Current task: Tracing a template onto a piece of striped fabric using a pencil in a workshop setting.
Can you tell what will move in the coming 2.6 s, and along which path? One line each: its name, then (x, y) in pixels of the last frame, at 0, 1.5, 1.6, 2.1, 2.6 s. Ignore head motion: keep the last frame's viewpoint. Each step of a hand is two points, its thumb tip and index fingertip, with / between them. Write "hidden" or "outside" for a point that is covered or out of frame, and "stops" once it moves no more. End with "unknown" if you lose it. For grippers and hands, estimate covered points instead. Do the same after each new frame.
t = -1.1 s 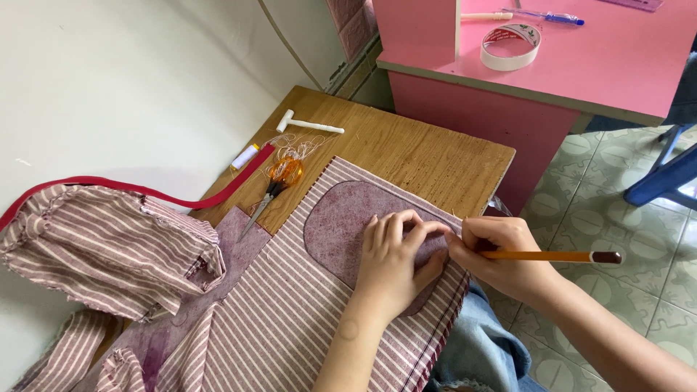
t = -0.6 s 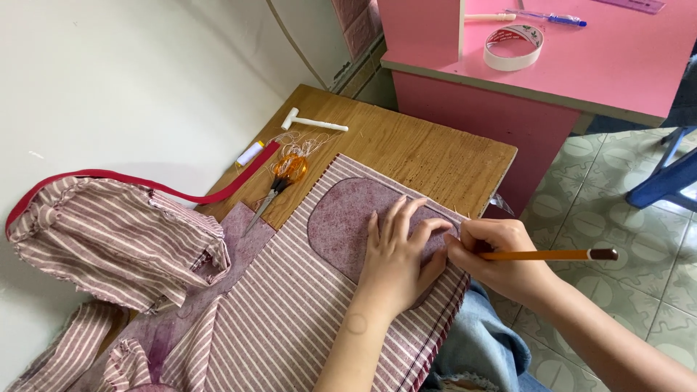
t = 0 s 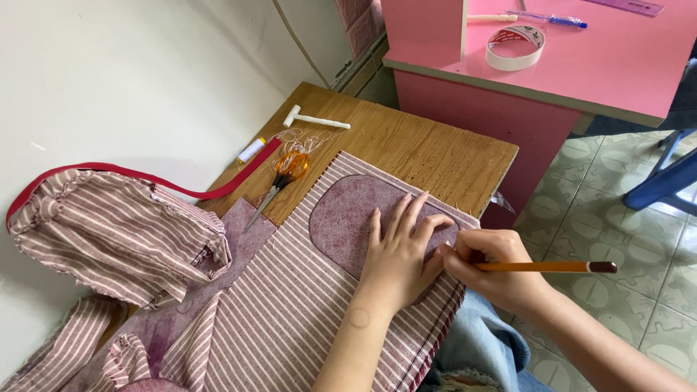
orange pencil with dark end: (540, 267) (512, 307) (512, 307) (519, 291) (533, 265)
right hand: (443, 253)/(471, 270) (415, 286)/(447, 304) (416, 287)/(449, 304) (421, 280)/(457, 297) (439, 256)/(472, 273)

